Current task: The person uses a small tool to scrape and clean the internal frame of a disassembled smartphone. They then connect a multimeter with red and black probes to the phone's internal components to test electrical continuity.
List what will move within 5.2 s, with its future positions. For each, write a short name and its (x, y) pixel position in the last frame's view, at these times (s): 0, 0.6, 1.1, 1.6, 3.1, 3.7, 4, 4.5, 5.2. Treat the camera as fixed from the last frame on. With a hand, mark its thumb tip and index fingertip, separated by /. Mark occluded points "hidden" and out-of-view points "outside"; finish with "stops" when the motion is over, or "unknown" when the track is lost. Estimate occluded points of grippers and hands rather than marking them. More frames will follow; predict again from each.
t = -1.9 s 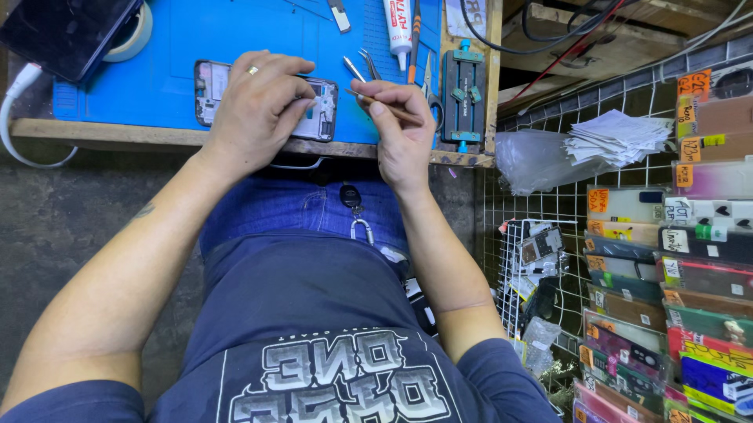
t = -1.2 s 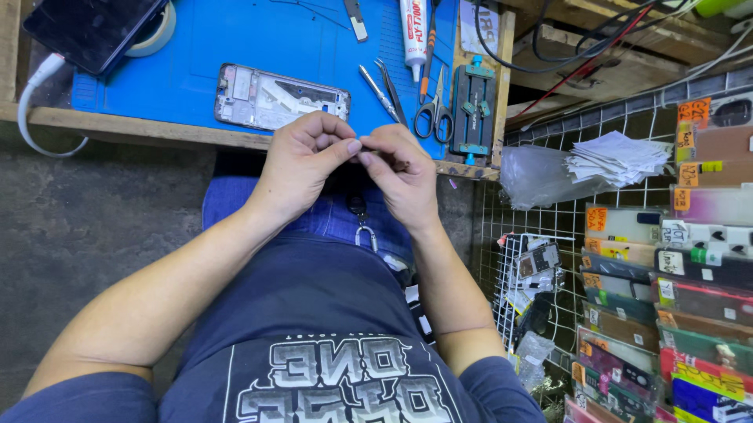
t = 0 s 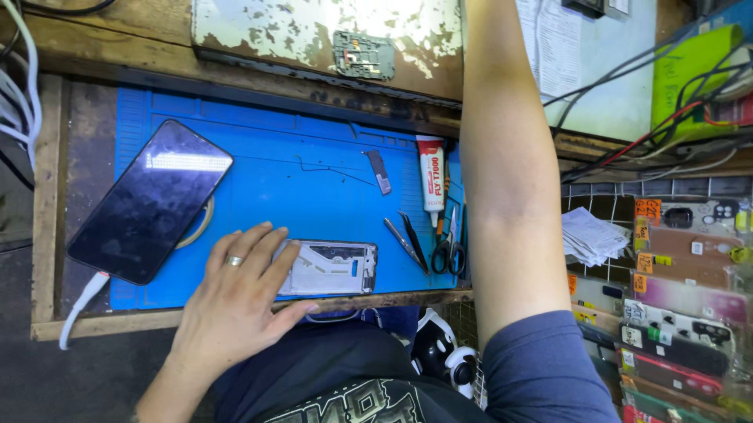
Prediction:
silver smartphone internal frame: (311, 267) (321, 270) (325, 246) (320, 238) (333, 237) (345, 246) stops
brown-handled scraper knife: hidden (492, 97) (436, 256) (428, 246) (389, 225) (346, 272) (343, 272) (338, 273) (349, 270)
left hand: (309, 305)/(291, 241) (308, 299)/(302, 240) (306, 284)/(305, 219) (297, 273)/(298, 213) (302, 281)/(298, 205) (317, 294)/(312, 223) (319, 294)/(312, 222) stops

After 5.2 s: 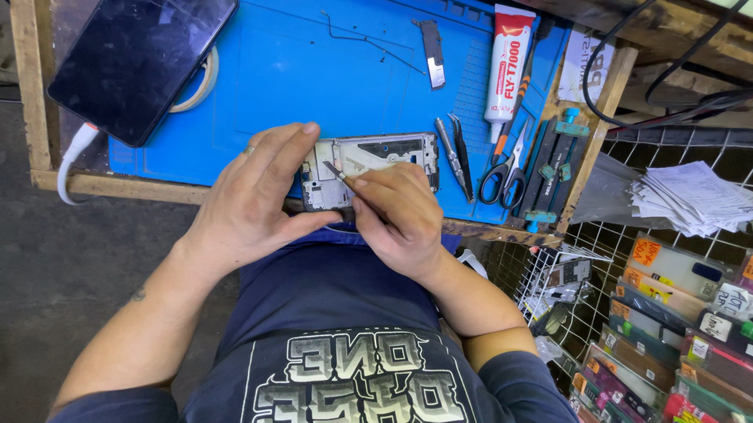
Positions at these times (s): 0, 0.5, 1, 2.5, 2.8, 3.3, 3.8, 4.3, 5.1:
silver smartphone internal frame: (368, 168) (368, 181) (366, 181) (362, 183) stops
brown-handled scraper knife: (365, 196) (355, 209) (343, 221) (337, 225) stops
left hand: (334, 222)/(313, 126) (317, 238)/(305, 166) (300, 216)/(299, 181) (300, 220)/(296, 183) stops
right hand: (356, 197)/(360, 185) (353, 216)/(349, 205) (340, 228)/(338, 217) (336, 231)/(331, 220) (336, 233)/(328, 221) (334, 234)/(325, 223) (331, 231)/(324, 224) (328, 236)/(322, 228) (334, 237)/(324, 230)

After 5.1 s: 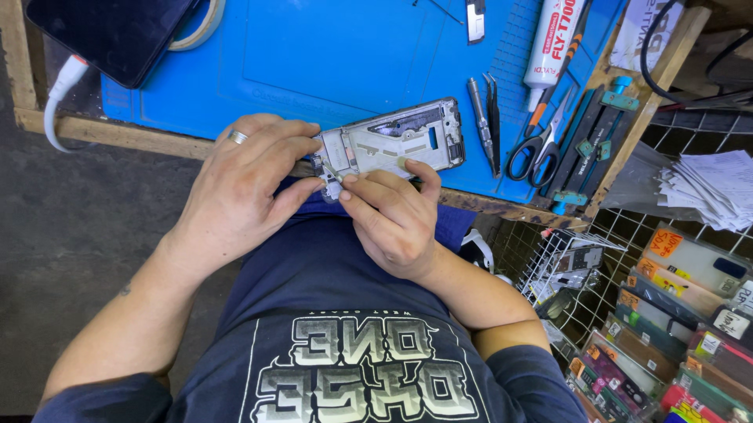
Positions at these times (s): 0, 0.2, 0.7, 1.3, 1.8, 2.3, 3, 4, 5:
brown-handled scraper knife: (353, 192) (352, 192) (365, 189) (353, 188) (374, 186) (375, 187) (375, 188) (367, 179) (410, 405)
left hand: (316, 186)/(314, 144) (315, 187)/(314, 143) (317, 189)/(316, 145) (316, 187)/(314, 144) (312, 173)/(318, 147) (329, 166)/(313, 156) (319, 156)/(309, 159) (278, 149)/(266, 158) (235, 183)/(238, 172)
right hand: (351, 204)/(343, 194) (353, 203)/(343, 191) (359, 199)/(349, 191) (349, 203)/(340, 191) (364, 196)/(358, 186) (367, 193)/(363, 184) (372, 197)/(367, 185) (364, 193)/(361, 179) (411, 383)/(421, 360)

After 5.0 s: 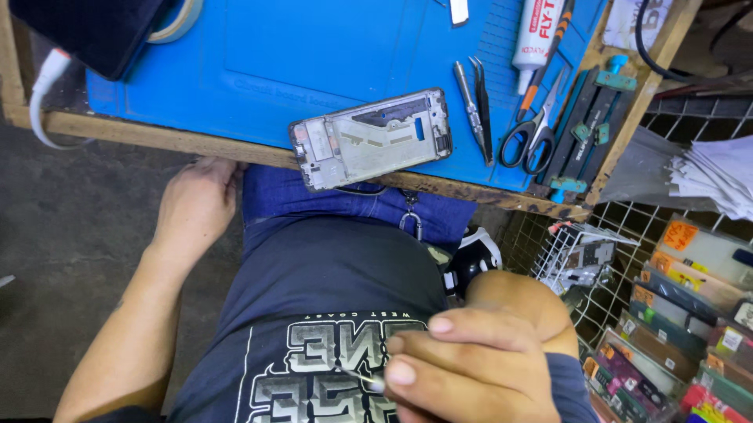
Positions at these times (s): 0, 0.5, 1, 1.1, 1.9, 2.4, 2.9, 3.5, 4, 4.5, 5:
silver smartphone internal frame: (371, 139) (371, 139) (374, 135) (382, 135) (385, 138) stops
brown-handled scraper knife: (394, 392) (392, 175) (396, 161) (397, 162) (366, 162) (367, 161) (367, 164) (365, 177) (367, 175) (370, 172) (366, 178)
left hand: (230, 179)/(233, 167) (235, 199)/(243, 182) (315, 200)/(288, 112) (324, 196)/(299, 104) (326, 190)/(294, 104) (326, 200)/(306, 124) (320, 183)/(310, 124) (317, 169)/(315, 130) (309, 157)/(315, 133) stops
right hand: (397, 371)/(405, 344) (390, 190)/(383, 168) (399, 170)/(394, 151) (395, 169)/(394, 151) (365, 177)/(351, 153) (365, 176)/(354, 156) (365, 177)/(357, 156) (358, 183)/(351, 170) (361, 184)/(353, 166) (360, 183)/(354, 162) (358, 183)/(353, 172)

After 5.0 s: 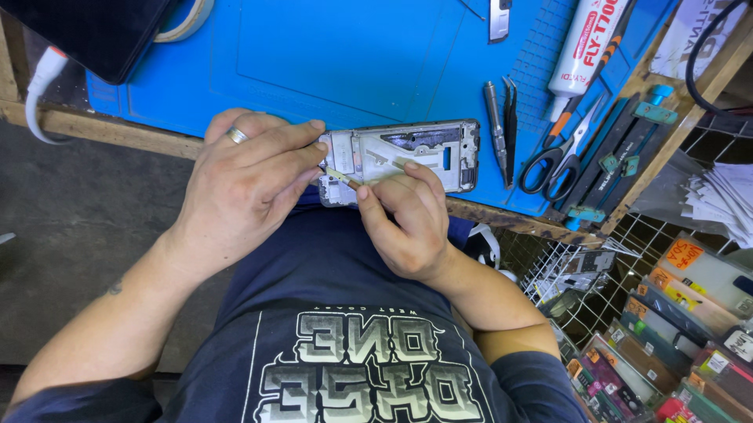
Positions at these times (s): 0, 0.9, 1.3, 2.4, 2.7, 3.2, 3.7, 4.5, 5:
silver smartphone internal frame: (398, 162) (400, 161) (400, 161) (400, 160) (403, 161) (402, 162) (434, 133) (436, 127) (436, 127)
brown-handled scraper knife: (372, 196) (373, 190) (374, 196) (372, 194) (382, 196) (456, 183) (504, 207) (481, 240) (478, 237)
left hand: (316, 175)/(321, 153) (317, 175)/(324, 150) (317, 177)/(323, 152) (317, 174)/(325, 148) (315, 193)/(334, 158) (329, 221)/(328, 194) (405, 228)/(402, 205) (413, 220)/(423, 186) (414, 218)/(421, 187)
right hand: (363, 199)/(360, 191) (367, 200)/(363, 183) (369, 200)/(363, 190) (364, 196)/(361, 190) (386, 199)/(384, 186) (450, 218)/(460, 176) (519, 224)/(513, 200) (460, 235)/(483, 228) (454, 233)/(473, 226)

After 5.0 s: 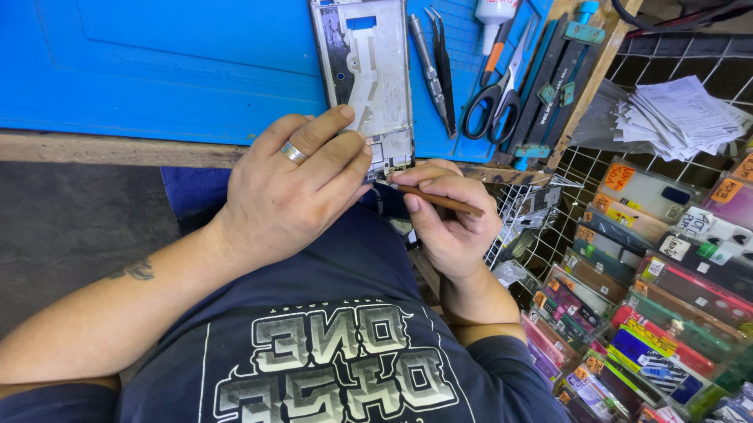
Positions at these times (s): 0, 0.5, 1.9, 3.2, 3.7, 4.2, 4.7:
brown-handled scraper knife: (431, 196) (428, 190) (406, 215) (403, 215) (405, 217) (428, 226) (393, 225)
left hand: (362, 189)/(362, 153) (358, 184)/(356, 154) (356, 179)/(349, 154) (354, 195)/(349, 168) (353, 191)/(348, 173) (349, 199)/(345, 177) (351, 193)/(348, 173)
right hand: (406, 197)/(424, 186) (400, 191)/(418, 177) (385, 201)/(409, 200) (385, 203)/(408, 202) (387, 204)/(410, 203) (404, 216)/(419, 206) (379, 212)/(378, 187)

